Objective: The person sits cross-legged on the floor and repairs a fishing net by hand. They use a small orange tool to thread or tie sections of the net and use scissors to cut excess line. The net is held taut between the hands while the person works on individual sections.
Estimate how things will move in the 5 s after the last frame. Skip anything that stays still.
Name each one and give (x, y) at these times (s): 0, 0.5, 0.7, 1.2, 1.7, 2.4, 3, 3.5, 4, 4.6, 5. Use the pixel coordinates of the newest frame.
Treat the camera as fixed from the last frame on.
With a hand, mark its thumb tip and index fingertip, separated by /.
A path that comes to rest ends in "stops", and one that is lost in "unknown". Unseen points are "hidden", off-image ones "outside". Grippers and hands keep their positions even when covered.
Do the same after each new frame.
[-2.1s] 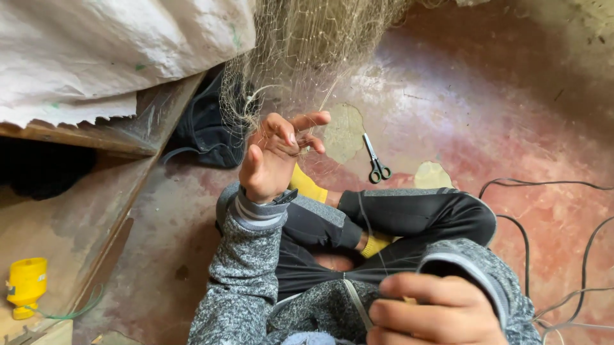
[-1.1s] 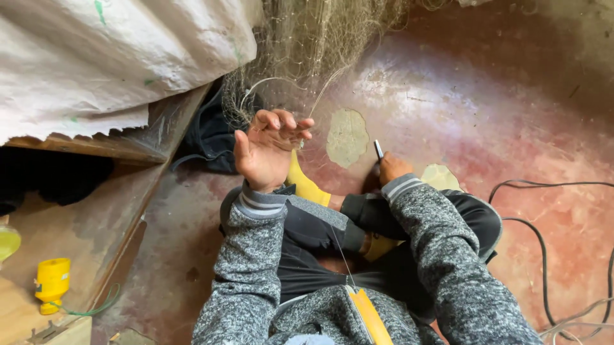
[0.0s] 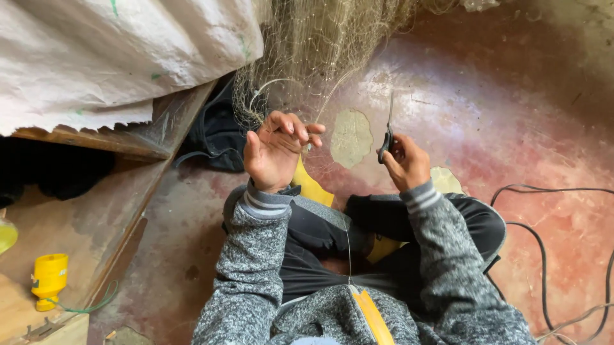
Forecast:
black-handled scissors: (389, 134) (356, 81) (352, 75) (354, 75) (357, 76) (365, 79) (360, 81) (352, 79) (356, 80) (351, 81) (350, 78)
translucent fishing net: (317, 48) (297, 50) (294, 50) (297, 46) (298, 44) (300, 42) (298, 40) (294, 38) stops
right hand: (378, 153)/(387, 139) (373, 89)/(373, 73) (383, 75)/(372, 64) (385, 71)/(375, 66) (384, 70)/(380, 67) (388, 76)/(388, 74) (383, 93)/(379, 79) (385, 84)/(373, 72) (385, 83)/(375, 76) (377, 89)/(370, 74) (385, 80)/(370, 70)

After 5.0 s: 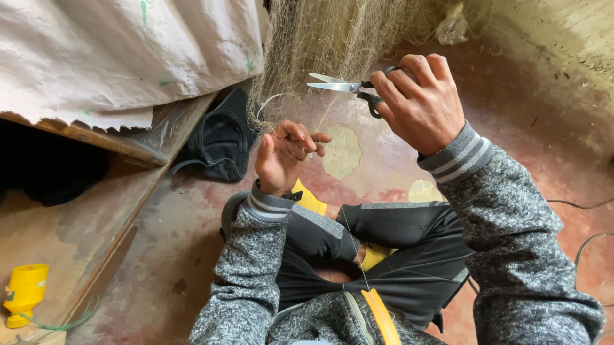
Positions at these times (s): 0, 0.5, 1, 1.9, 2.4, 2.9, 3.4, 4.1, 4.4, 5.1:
black-handled scissors: (357, 88) (358, 88) (367, 94) (363, 127) (364, 128) (350, 128) (346, 129) (410, 158) (377, 176) (367, 179)
translucent fishing net: (314, 48) (315, 46) (314, 42) (312, 51) (312, 51) (311, 52) (313, 51) (343, 50) (380, 64) (395, 89)
left hand: (266, 137)/(300, 140) (265, 136)/(300, 140) (263, 135)/(299, 139) (268, 142)/(303, 141) (265, 141)/(301, 141) (266, 142)/(302, 143) (267, 143)/(302, 144) (267, 127)/(302, 129) (273, 146)/(299, 158) (269, 199)/(324, 204)
right hand: (390, 89)/(378, 79) (393, 91)/(382, 80) (381, 110)/(385, 87) (387, 129)/(382, 118) (387, 131)/(383, 118) (373, 132)/(369, 120) (368, 133)/(364, 120) (402, 167)/(412, 152) (386, 185)/(392, 182) (449, 181)/(427, 181)

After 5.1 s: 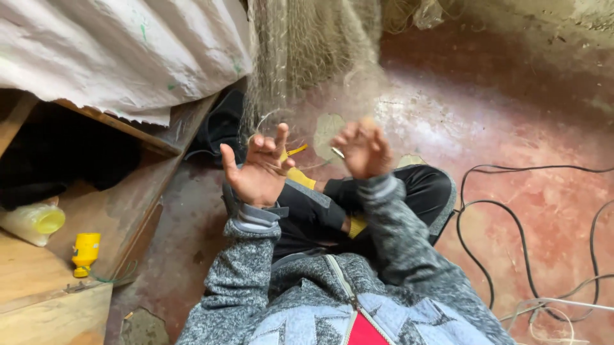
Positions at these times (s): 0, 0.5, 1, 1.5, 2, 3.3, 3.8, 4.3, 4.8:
translucent fishing net: (307, 58) (319, 51) (323, 49) (333, 45) (348, 39) (344, 45) (345, 41) stops
left hand: (223, 149)/(259, 148) (225, 144)/(247, 146) (241, 148)/(261, 150) (264, 112)/(272, 112) (230, 90)/(238, 93) (244, 92)/(259, 100) (250, 93)/(260, 101) stops
right hand: (381, 133)/(363, 135) (406, 175)/(385, 174) (436, 153)/(422, 154) (398, 115)/(392, 113) (452, 75)/(450, 65) (453, 81)/(441, 78) stops

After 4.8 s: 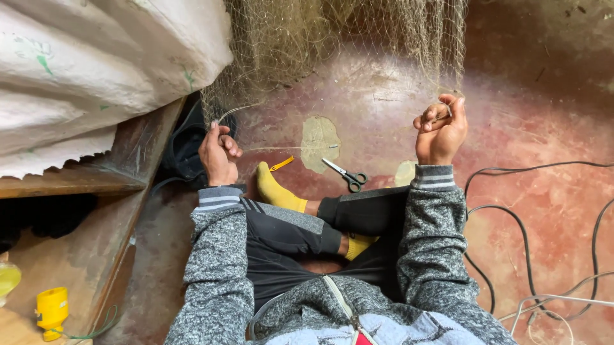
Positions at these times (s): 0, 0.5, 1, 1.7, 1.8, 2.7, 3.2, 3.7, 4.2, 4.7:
translucent fishing net: (326, 50) (327, 48) (320, 52) (317, 57) (317, 56) (325, 47) (338, 63) (327, 62) (323, 62) (318, 64)
left hand: (214, 123)/(227, 129) (215, 123)/(228, 129) (188, 128)/(222, 128) (191, 127)/(225, 129) (191, 127)/(225, 129) (235, 127)/(241, 124) (302, 135)/(311, 136) (254, 164)/(264, 177) (255, 163)/(234, 158) (268, 177)/(287, 157)
right hand: (462, 99)/(445, 97) (465, 99)/(444, 96) (438, 96)/(432, 95) (442, 93)/(426, 96) (444, 94)/(426, 96) (399, 130)/(421, 84) (390, 129)/(370, 114) (436, 113)/(419, 122) (444, 108)/(425, 111) (427, 127)/(408, 100)

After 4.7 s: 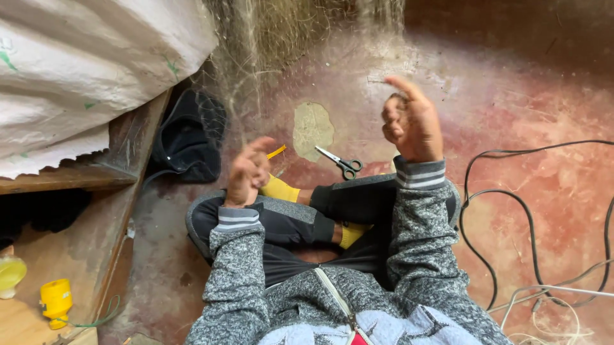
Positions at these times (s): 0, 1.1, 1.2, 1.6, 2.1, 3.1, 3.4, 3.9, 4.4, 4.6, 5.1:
translucent fishing net: (293, 43) (294, 46) (291, 47) (311, 45) (315, 46) (325, 43) (328, 42) (327, 42) (320, 26) (318, 31) (315, 49)
left hand: (250, 166)/(270, 145) (251, 150)/(240, 147) (252, 150)/(244, 133) (235, 151)/(240, 161) (204, 151)/(213, 162) (204, 146)/(220, 159) (202, 146)/(221, 153) (199, 146)/(217, 141) (213, 145)/(222, 130) (282, 152)/(308, 142) (279, 151)/(283, 159)
right hand: (410, 107)/(391, 79) (421, 86)/(406, 77) (396, 97)/(391, 88) (442, 84)/(435, 87) (455, 86)/(448, 83) (482, 89)/(445, 85) (482, 89)/(445, 85) (478, 89)/(440, 84) (432, 94)/(397, 90) (375, 117)/(368, 86) (398, 123)/(419, 70)

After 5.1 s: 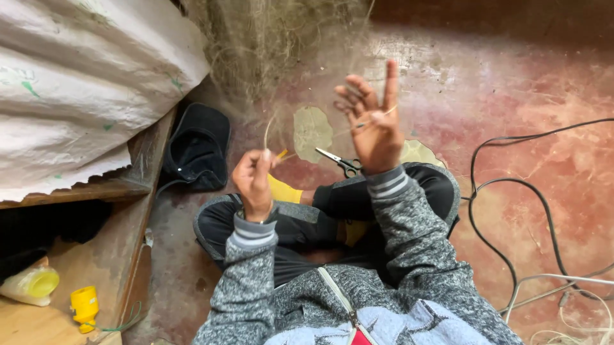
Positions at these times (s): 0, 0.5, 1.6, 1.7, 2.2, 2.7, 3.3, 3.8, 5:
translucent fishing net: (288, 53) (294, 53) (291, 52) (291, 52) (289, 52) (303, 57) (279, 78) (274, 82) (270, 86)
left hand: (266, 152)/(272, 159) (218, 167)/(228, 182) (193, 172)/(201, 177) (189, 174)/(196, 177) (199, 173)/(191, 172) (275, 176)/(294, 162) (247, 159)/(261, 162) (272, 166)/(278, 160) (257, 178)/(264, 178)
right hand: (372, 114)/(390, 62) (441, 93)/(433, 70) (447, 101)/(433, 83) (446, 102)/(431, 84) (421, 110)/(406, 90) (380, 128)/(360, 103) (363, 137)/(348, 130) (367, 145)/(347, 130) (351, 142)/(343, 140)

